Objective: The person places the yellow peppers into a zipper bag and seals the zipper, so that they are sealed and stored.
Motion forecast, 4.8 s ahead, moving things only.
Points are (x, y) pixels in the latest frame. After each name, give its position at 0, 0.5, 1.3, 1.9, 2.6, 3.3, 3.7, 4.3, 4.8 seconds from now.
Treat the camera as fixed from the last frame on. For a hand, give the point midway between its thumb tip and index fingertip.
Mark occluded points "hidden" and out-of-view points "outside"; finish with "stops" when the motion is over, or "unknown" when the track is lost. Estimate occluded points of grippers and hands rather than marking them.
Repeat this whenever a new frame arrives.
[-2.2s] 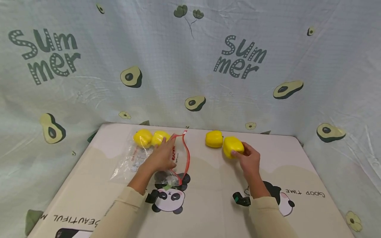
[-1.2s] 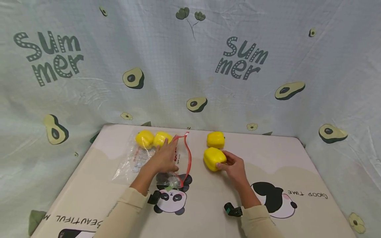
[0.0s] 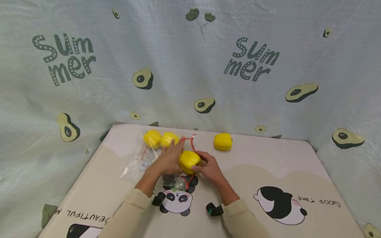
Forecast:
yellow bell pepper: (189, 162) (185, 160) (182, 159) (180, 158) (179, 158) (176, 163) stops
right hand: (190, 158) (187, 156) (182, 156) (179, 157) (176, 159) (195, 151) (220, 139) (222, 141) (221, 145)

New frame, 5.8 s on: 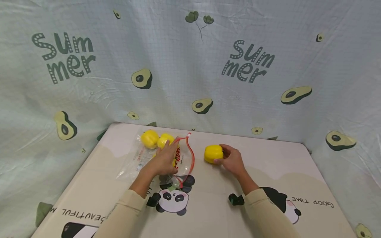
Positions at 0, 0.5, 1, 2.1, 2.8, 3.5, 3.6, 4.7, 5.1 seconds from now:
yellow bell pepper: (213, 154) (208, 156) (204, 158) (190, 161) (185, 160) (184, 160) (184, 160) (180, 158) (178, 159)
right hand: (214, 152) (209, 154) (205, 156) (191, 159) (185, 158) (183, 158) (183, 158) (179, 156) (179, 157)

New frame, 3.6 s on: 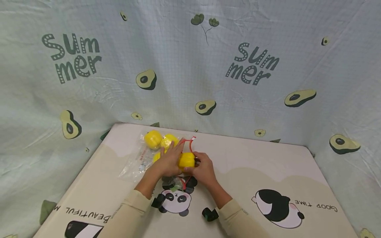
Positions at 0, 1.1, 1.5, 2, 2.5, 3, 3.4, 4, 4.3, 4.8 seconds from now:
yellow bell pepper: (187, 161) (185, 160) (184, 160) (184, 159) (185, 160) (181, 160) (176, 158) (174, 157) (172, 157) (171, 156)
right hand: (186, 159) (182, 157) (182, 158) (180, 158) (177, 158) (175, 160) (174, 160) (171, 159) (172, 159) (175, 165)

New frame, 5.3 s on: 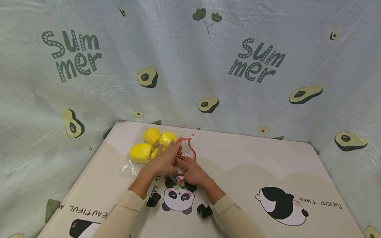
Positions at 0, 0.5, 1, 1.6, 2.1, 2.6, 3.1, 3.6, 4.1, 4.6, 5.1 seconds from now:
left hand: (177, 156) (186, 153) (186, 131) stops
right hand: (177, 165) (191, 135) (192, 131) (187, 132) (185, 131) (184, 132) (184, 133) (185, 134) stops

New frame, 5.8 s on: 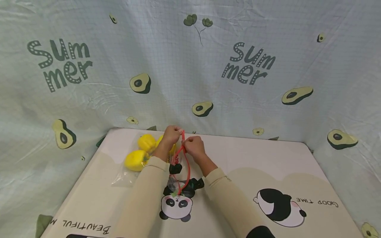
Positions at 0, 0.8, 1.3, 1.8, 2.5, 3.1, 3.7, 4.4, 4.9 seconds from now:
right hand: (180, 144) (181, 149) (181, 150) (182, 152) (181, 155) (180, 158) (181, 159) stops

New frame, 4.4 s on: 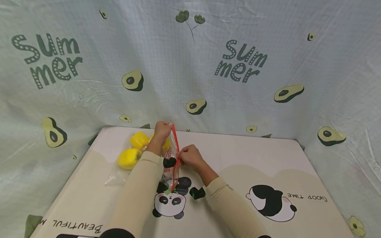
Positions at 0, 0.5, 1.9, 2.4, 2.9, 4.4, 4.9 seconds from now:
right hand: (175, 157) (175, 159) (176, 165) (176, 167) (177, 168) (178, 172) (178, 174)

